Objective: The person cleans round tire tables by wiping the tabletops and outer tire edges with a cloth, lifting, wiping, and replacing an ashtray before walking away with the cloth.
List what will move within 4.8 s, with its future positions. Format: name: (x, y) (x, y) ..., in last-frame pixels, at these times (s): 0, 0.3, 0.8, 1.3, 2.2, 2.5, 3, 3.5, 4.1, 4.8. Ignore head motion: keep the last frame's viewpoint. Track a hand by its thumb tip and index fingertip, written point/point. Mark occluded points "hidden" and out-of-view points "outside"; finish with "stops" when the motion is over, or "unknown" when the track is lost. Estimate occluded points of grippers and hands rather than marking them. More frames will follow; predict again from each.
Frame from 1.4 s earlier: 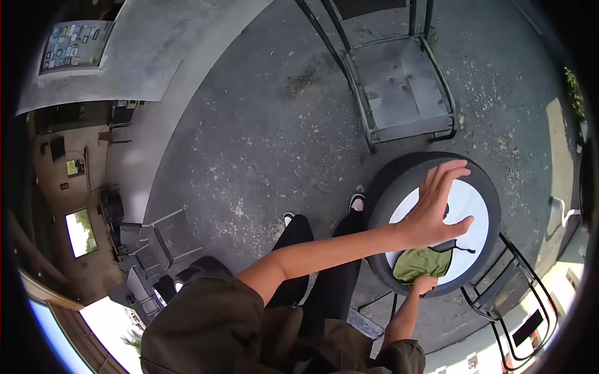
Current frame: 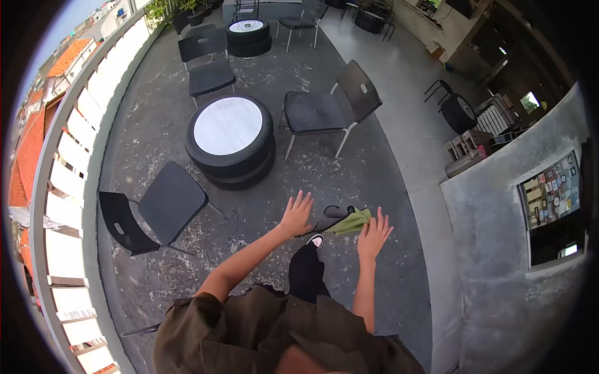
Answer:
green and gray cleaning cloth: (344, 222) (387, 174) (406, 122) (434, 96) (433, 62) (433, 55) (437, 45) (432, 42) (442, 40) (456, 48)
left hand: (308, 228)/(311, 201) (356, 178)/(359, 151) (398, 129)/(398, 114) (428, 103)/(428, 97) (434, 56)/(432, 56) (435, 49)/(433, 50) (440, 45)/(441, 46) (429, 37)/(428, 36) (437, 35)/(436, 36) (451, 42)/(450, 44)
right hand: (365, 224)/(367, 220) (397, 172)/(397, 170) (418, 118)/(418, 118) (439, 93)/(440, 92) (436, 68)/(437, 68) (438, 61)/(439, 62) (439, 48)/(441, 47) (437, 47)/(437, 49) (450, 43)/(450, 44) (463, 52)/(462, 53)

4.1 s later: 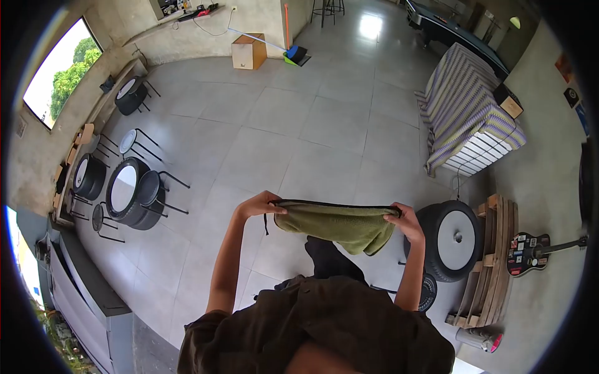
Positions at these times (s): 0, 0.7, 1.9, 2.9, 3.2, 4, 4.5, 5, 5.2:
green and gray cleaning cloth: (335, 224) (335, 62) outside outside outside outside outside outside outside
left hand: (285, 213)/(283, 211) (299, 53)/(301, 63) outside/(361, 1) outside outside outside outside outside outside
right hand: (384, 216)/(386, 215) (366, 59)/(366, 65) (361, 1)/(361, 1) outside outside outside outside outside outside

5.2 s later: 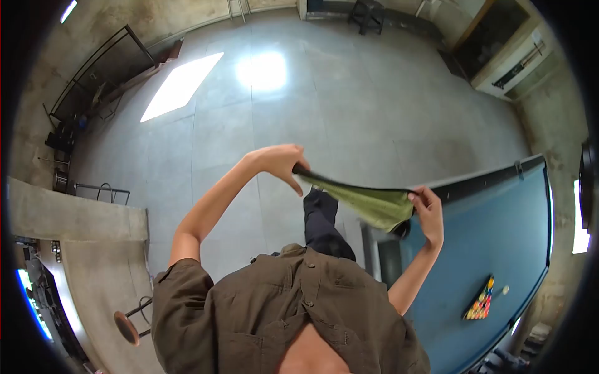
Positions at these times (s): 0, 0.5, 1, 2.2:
green and gray cleaning cloth: (365, 201) (369, 43) (384, 10) outside
left hand: (300, 189)/(302, 176) (332, 29)/(335, 29) outside/(364, 3) outside
right hand: (410, 193)/(409, 196) (405, 43)/(405, 47) (407, 23)/(405, 24) (427, 6)/(429, 7)

